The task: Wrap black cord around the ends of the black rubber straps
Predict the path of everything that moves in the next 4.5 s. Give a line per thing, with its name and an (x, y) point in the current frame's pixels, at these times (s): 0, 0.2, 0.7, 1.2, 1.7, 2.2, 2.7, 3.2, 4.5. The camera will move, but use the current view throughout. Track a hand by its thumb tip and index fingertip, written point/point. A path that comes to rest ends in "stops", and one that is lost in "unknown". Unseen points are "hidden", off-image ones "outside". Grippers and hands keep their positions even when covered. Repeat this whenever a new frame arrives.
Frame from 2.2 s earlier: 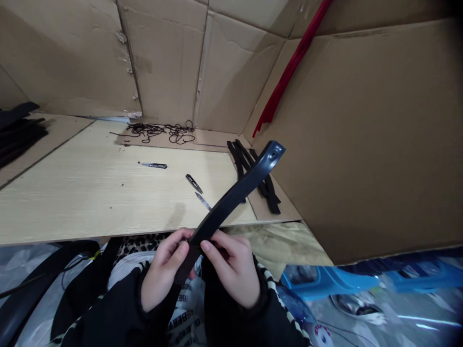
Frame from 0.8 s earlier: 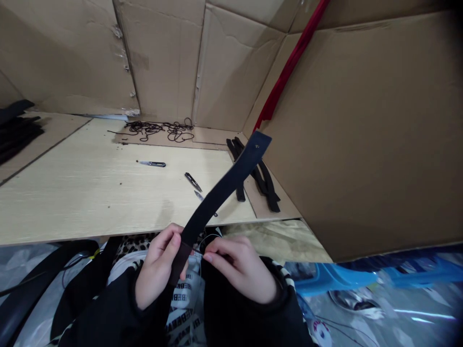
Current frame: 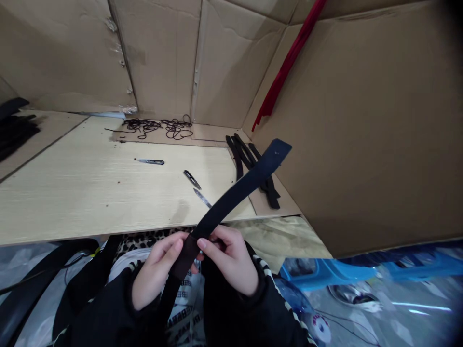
black curved strap with brown sleeve: (213, 218) (212, 218) (214, 220) (212, 213) (215, 193) (222, 205) (240, 205) (233, 209) (233, 200)
black cord: (219, 246) (217, 246) (219, 248) (218, 250) (225, 228) (233, 225) (249, 230) (251, 221) (215, 231)
left hand: (187, 236)/(195, 240) (191, 247)/(192, 261) (191, 255)/(184, 264) (186, 240)/(193, 260) (201, 228)/(205, 236) (197, 219)/(213, 255) (216, 224)/(224, 274) (218, 230)/(206, 283) (202, 220)/(206, 249)
right hand: (198, 238)/(196, 246) (197, 241)/(197, 249) (200, 243)/(198, 248) (197, 243)/(190, 239) (203, 220)/(215, 230) (208, 221)/(211, 231) (224, 238)/(220, 228) (228, 219)/(236, 223) (208, 209)/(208, 207)

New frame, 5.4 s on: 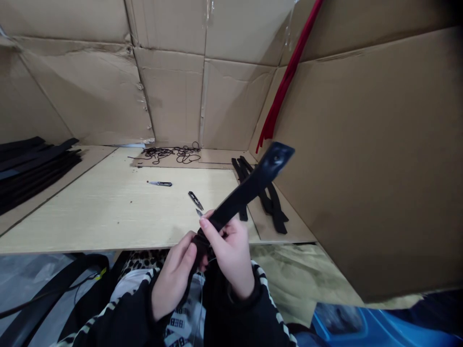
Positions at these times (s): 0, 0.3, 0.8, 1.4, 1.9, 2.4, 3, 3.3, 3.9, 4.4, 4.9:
black curved strap with brown sleeve: (221, 217) (215, 221) (220, 220) (226, 216) (231, 214) (222, 231) (224, 241) (225, 232) (227, 235) (224, 236) (220, 228)
black cord: (202, 242) (202, 263) (201, 258) (206, 232) (212, 240) (215, 238) (213, 254) (209, 244) (205, 246) (206, 247) (202, 235)
left hand: (193, 237)/(202, 244) (201, 237)/(205, 289) (202, 235)/(206, 293) (206, 226)/(208, 245) (228, 269)/(213, 235) (206, 256)/(201, 231) (200, 268)/(196, 248) (185, 258)/(176, 242) (183, 255)/(180, 247) (182, 257)/(173, 257) (183, 249)/(176, 243)
right hand: (201, 219)/(201, 222) (192, 242)/(201, 250) (199, 235)/(199, 233) (203, 218)/(211, 225) (214, 209)/(218, 216) (229, 208)/(226, 208) (228, 211)/(226, 207) (237, 211)/(231, 209) (235, 216)/(234, 215) (248, 211)/(247, 211) (240, 211)/(238, 210)

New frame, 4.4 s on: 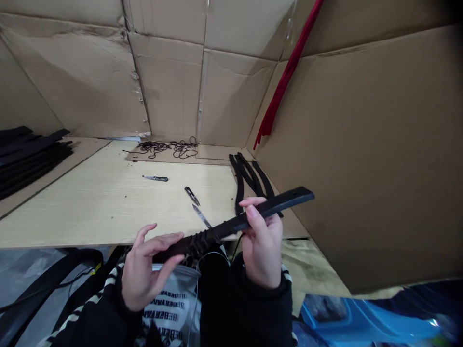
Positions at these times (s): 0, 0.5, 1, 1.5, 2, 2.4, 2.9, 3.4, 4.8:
black curved strap with brown sleeve: (221, 230) (217, 223) (216, 230) (209, 220) (205, 209) (187, 204) (180, 187) (177, 192) (194, 202)
black cord: (203, 242) (198, 230) (203, 237) (202, 223) (196, 211) (202, 197) (198, 186) (198, 190) (205, 198)
left hand: (178, 252)/(169, 251) (179, 244)/(172, 238) (181, 254)/(177, 241) (177, 244)/(163, 235) (166, 230)/(169, 218) (178, 214)/(174, 202) (179, 193)/(168, 186) (171, 186)/(164, 190) (167, 219)/(159, 222)
right hand: (246, 205)/(245, 206) (238, 206)/(236, 205) (238, 199)/(239, 200) (236, 196)/(231, 191) (230, 195)/(225, 192) (222, 173)/(221, 177) (225, 175)/(225, 186) (225, 176)/(217, 182) (252, 196)/(237, 181)

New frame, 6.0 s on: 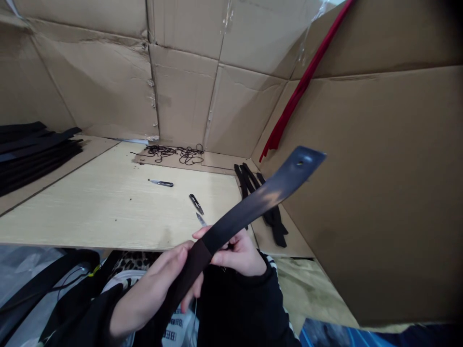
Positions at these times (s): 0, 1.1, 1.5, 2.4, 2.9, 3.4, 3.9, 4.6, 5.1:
black curved strap with brown sleeve: (214, 238) (196, 236) (193, 230) (192, 231) (189, 228) (192, 219) (194, 221) (192, 227) (191, 230)
black cord: (229, 247) (220, 255) (197, 259) (200, 265) (205, 243) (204, 235) (211, 243) (206, 246) (207, 243)
left hand: (190, 245)/(209, 251) (180, 243)/(188, 263) (192, 254)/(178, 252) (178, 235)/(175, 249) (179, 231)/(183, 243) (182, 228)/(187, 270) (185, 235)/(192, 261) (182, 242)/(188, 268) (179, 239)/(185, 251)
right hand: (209, 261)/(192, 238) (197, 253)/(194, 264) (203, 262)/(196, 264) (201, 268)/(198, 271) (186, 241)/(189, 253) (185, 234)/(186, 241) (190, 237)/(199, 253) (178, 247)/(191, 244) (185, 244)/(191, 245)

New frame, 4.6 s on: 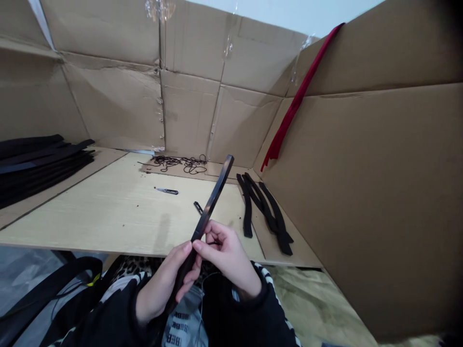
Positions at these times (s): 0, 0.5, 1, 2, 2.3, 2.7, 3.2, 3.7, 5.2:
black curved strap with brown sleeve: (201, 226) (199, 229) (207, 227) (220, 233) (218, 226) (219, 240) (230, 233) (216, 240) (221, 232)
black cord: (214, 243) (215, 240) (220, 239) (229, 242) (210, 243) (212, 249) (217, 243) stops
left hand: (192, 239)/(197, 266) (190, 236)/(194, 249) (196, 233)/(206, 244) (215, 263)/(212, 256) (212, 262)/(208, 245) (200, 248)/(208, 250) (203, 253)/(209, 242) (205, 256)/(205, 240) (203, 259)/(203, 245)
right hand: (189, 242)/(200, 242) (195, 241)/(200, 243) (197, 233)/(205, 237) (203, 235)/(216, 241) (211, 220)/(209, 216) (219, 223)/(217, 227) (220, 232)/(215, 229) (219, 221)/(216, 224) (223, 236)/(215, 219)

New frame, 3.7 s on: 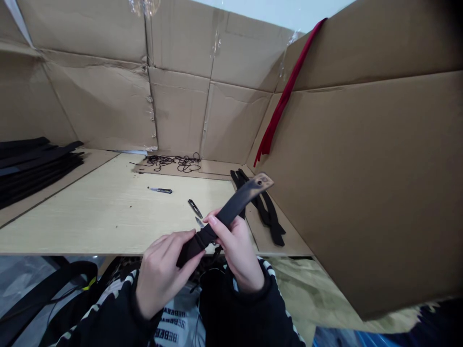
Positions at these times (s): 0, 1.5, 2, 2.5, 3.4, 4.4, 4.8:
black curved strap with brown sleeve: (207, 234) (211, 226) (209, 228) (205, 228) (147, 219) (142, 216) (144, 221)
black cord: (203, 239) (204, 236) (201, 239) (215, 244) (188, 258) (175, 269) (176, 265)
left hand: (198, 251)/(197, 235) (195, 254)/(196, 240) (199, 265)/(198, 251) (199, 264)/(200, 239) (162, 235)/(162, 236) (164, 246)/(164, 244) (166, 249)/(163, 246)
right hand: (208, 215)/(207, 219) (212, 229)/(205, 214) (209, 238)/(199, 220) (192, 255)/(183, 237) (174, 261)/(168, 248) (193, 254)/(176, 255) (169, 267)/(167, 255)

